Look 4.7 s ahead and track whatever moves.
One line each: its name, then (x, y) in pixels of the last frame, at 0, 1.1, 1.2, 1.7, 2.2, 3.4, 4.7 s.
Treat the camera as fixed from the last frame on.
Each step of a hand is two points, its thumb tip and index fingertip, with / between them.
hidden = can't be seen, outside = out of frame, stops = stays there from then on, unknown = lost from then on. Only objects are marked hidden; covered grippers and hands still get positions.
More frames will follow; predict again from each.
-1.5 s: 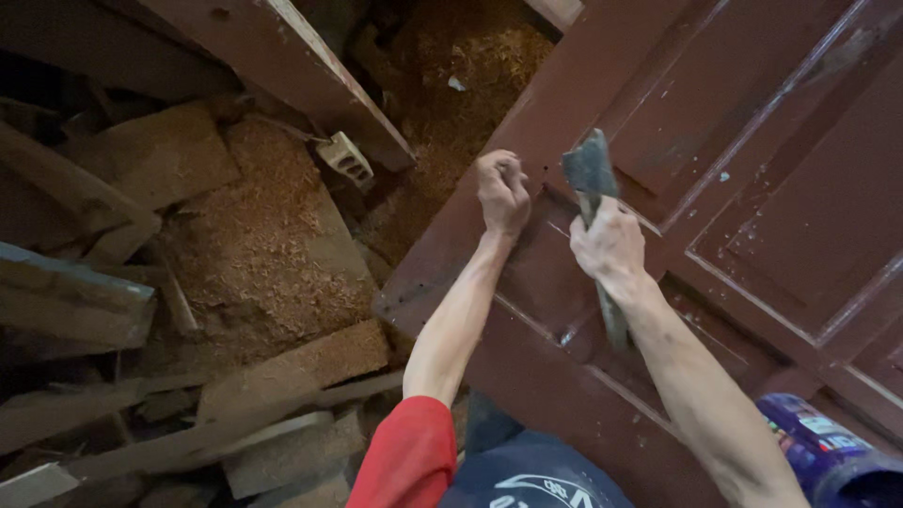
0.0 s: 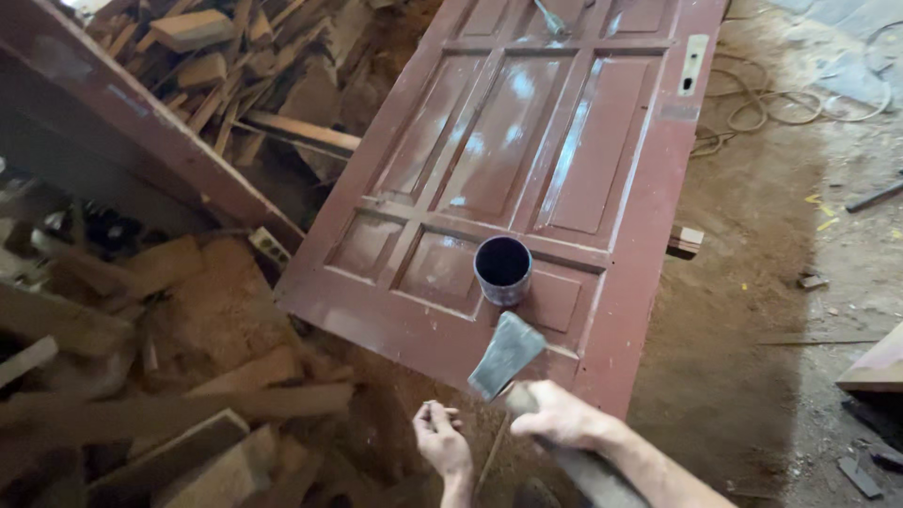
hatchet with wooden handle: (529, 405) (746, 125) (729, 104) (610, 31) (494, 11) (465, 38) outside
small dark wooden peg: (429, 412) (640, 159) (644, 137) (585, 95) (482, 54) (484, 53) (493, 54)
left hand: (433, 403)/(437, 402) (648, 152)/(644, 155) (652, 129)/(650, 135) (587, 85)/(585, 94) (485, 53)/(481, 53) (484, 53)/(482, 54) (493, 47)/(491, 53)
right hand: (516, 429)/(513, 417) (740, 137)/(728, 137) (719, 110)/(707, 112) (604, 35)/(595, 39) (488, 15)/(480, 11) (463, 41)/(465, 39) outside

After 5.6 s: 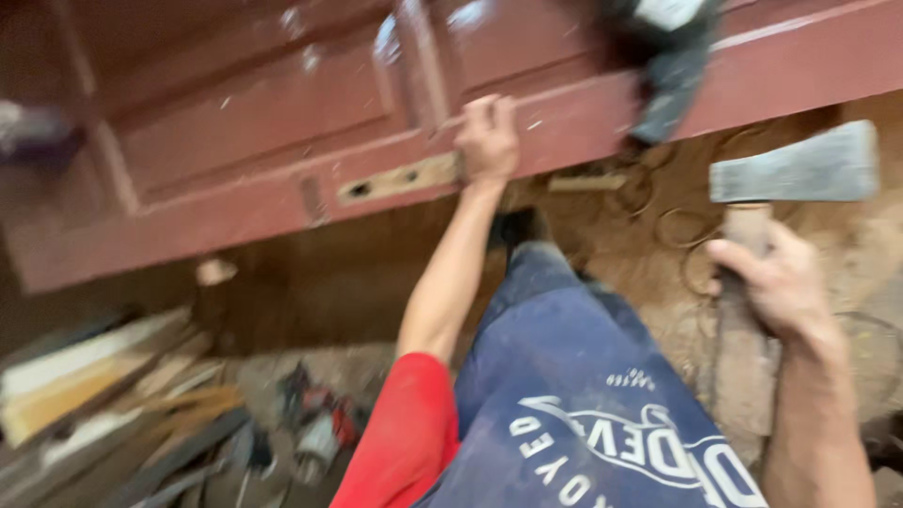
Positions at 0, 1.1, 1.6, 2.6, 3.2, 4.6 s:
hatchet with wooden handle: (751, 261) outside outside outside outside outside
left hand: (505, 103)/(494, 99) (736, 77)/(729, 83) outside outside outside outside
right hand: (716, 241)/(724, 240) outside outside outside outside outside

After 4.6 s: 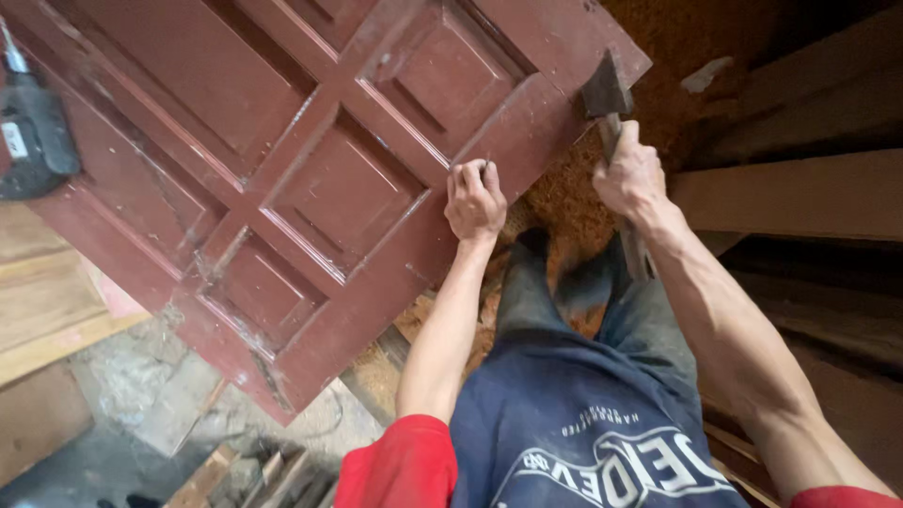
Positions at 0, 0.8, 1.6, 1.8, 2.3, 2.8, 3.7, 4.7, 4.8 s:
hatchet with wooden handle: (618, 155) (676, 178) (628, 135) (649, 141) (652, 147) (639, 134) (621, 132) (637, 131) (625, 135)
small dark wooden peg: (484, 167) (580, 92) (585, 109) (594, 103) (598, 105) (590, 101) hidden (591, 107) (588, 105)
left hand: (494, 168)/(486, 171) (582, 88)/(574, 85) (575, 113)/(583, 91) (574, 102)/(588, 86) (580, 105)/(594, 90) (583, 100)/(586, 91) (581, 98)/(583, 92) (585, 100)/(586, 92) (593, 104)/(588, 93)
right hand: (611, 161)/(630, 128) (652, 191)/(667, 173) (624, 161)/(638, 141) (627, 151)/(641, 135) (631, 156)/(650, 116) (618, 152)/(630, 120) (621, 158)/(632, 135) (629, 156)/(645, 126) (626, 160)/(640, 136)

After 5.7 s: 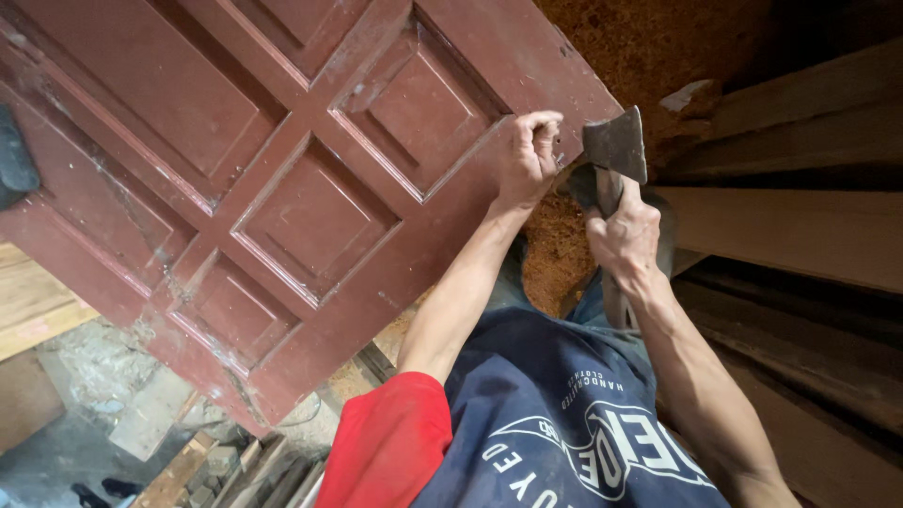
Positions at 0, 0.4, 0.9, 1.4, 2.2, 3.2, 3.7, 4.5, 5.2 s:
hatchet with wooden handle: (612, 190) (593, 152) (619, 170) (574, 134) (593, 188) (531, 151) stops
small dark wooden peg: (555, 127) (509, 104) (528, 111) hidden hidden hidden hidden hidden hidden
handful of wood shavings: hidden hidden hidden hidden hidden hidden hidden (659, 58) (414, 178)
left hand: (551, 121)/(550, 114) (504, 108)/(497, 104) (529, 102)/(520, 103) (527, 109)/(529, 101) (518, 98)/(516, 96) (626, 236)/(622, 229) (583, 206)/(576, 206) (635, 188)/(619, 170) (427, 205)/(396, 174)
right hand: (593, 202)/(611, 171) (573, 168)/(590, 138) (598, 183)/(617, 167) (567, 174)/(581, 132) (570, 203)/(584, 179) (610, 181)/(605, 184) (593, 96)/(593, 97) (650, 74)/(646, 67) (405, 195)/(431, 193)

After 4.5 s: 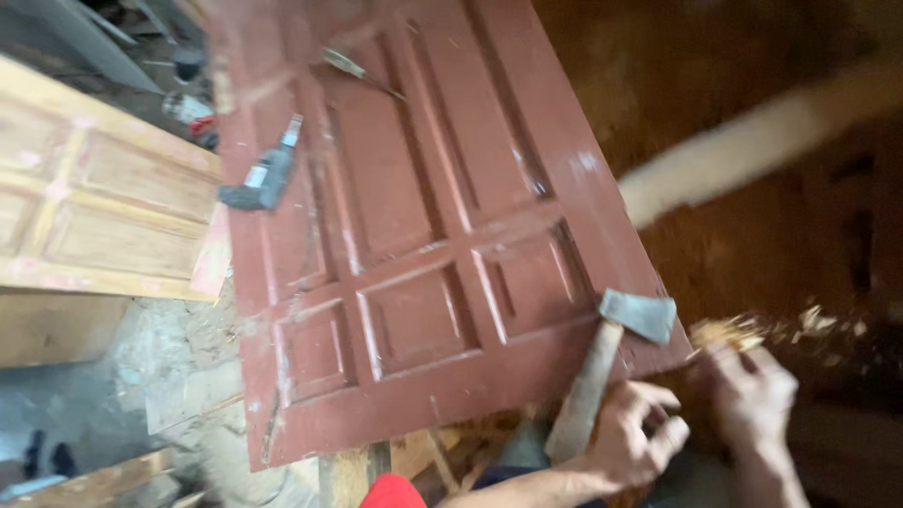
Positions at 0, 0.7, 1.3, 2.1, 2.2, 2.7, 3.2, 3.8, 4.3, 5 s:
hatchet with wooden handle: (604, 356) (604, 356) (612, 366) (657, 440) (655, 420) (630, 370) (641, 368) (655, 374) (664, 391) (609, 343)
handful of wood shavings: (725, 336) (505, 325) stops
left hand: (679, 426)/(669, 404) (499, 352)/(489, 318) (500, 341)/(505, 343) (611, 320)/(606, 315) (613, 319)/(607, 314) (605, 326)/(610, 322) (615, 316)/(620, 313) (608, 321)/(615, 321) (614, 318)/(614, 317) (614, 366)/(610, 364)
right hand: (715, 343)/(714, 337) (488, 336)/(506, 345) (590, 378)/(599, 366) (630, 438)/(647, 428) (633, 422)/(655, 411) (615, 369)/(638, 363) (622, 352)/(639, 345) (631, 354)/(643, 353) (643, 381)/(657, 376) (653, 384)/(649, 387)

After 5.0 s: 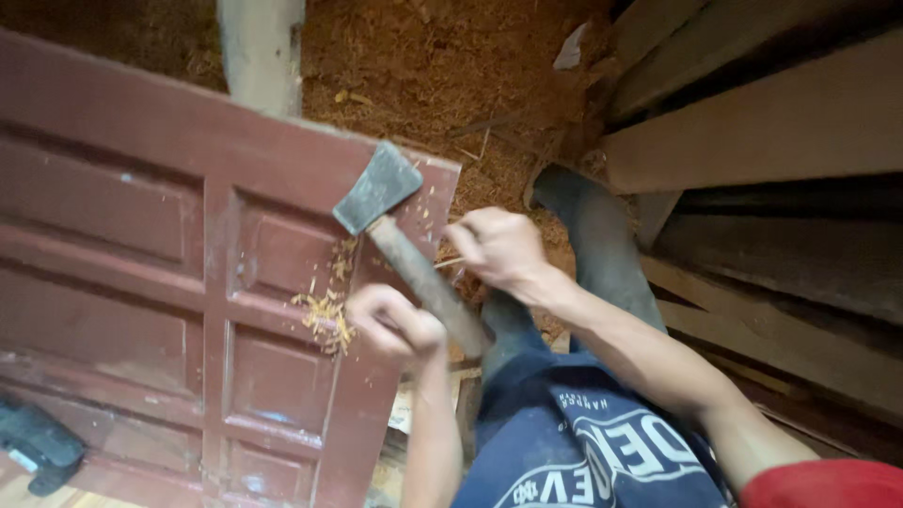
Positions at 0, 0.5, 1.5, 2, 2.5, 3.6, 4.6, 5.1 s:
hatchet with wooden handle: (402, 254) (402, 254) (402, 254) (401, 236) (490, 224) (530, 244) (489, 210) (484, 199)
thin pale wood sliver: hidden hidden (499, 202) (348, 269) (366, 255) (377, 252) (423, 165) hidden
left hand: (396, 284)/(394, 285) (583, 196)/(582, 196) (509, 210)/(483, 199) (350, 268)/(347, 273) (372, 256)/(365, 259) (376, 254)/(368, 260) (414, 176)/(415, 161) (414, 175)/(418, 163)
right hand: (455, 233)/(460, 234) (584, 71)/(583, 77) (515, 211)/(505, 199) (402, 272)/(413, 225) (475, 243)/(485, 208) (511, 259)/(519, 223) (477, 226)/(480, 182) (467, 212)/(474, 185)

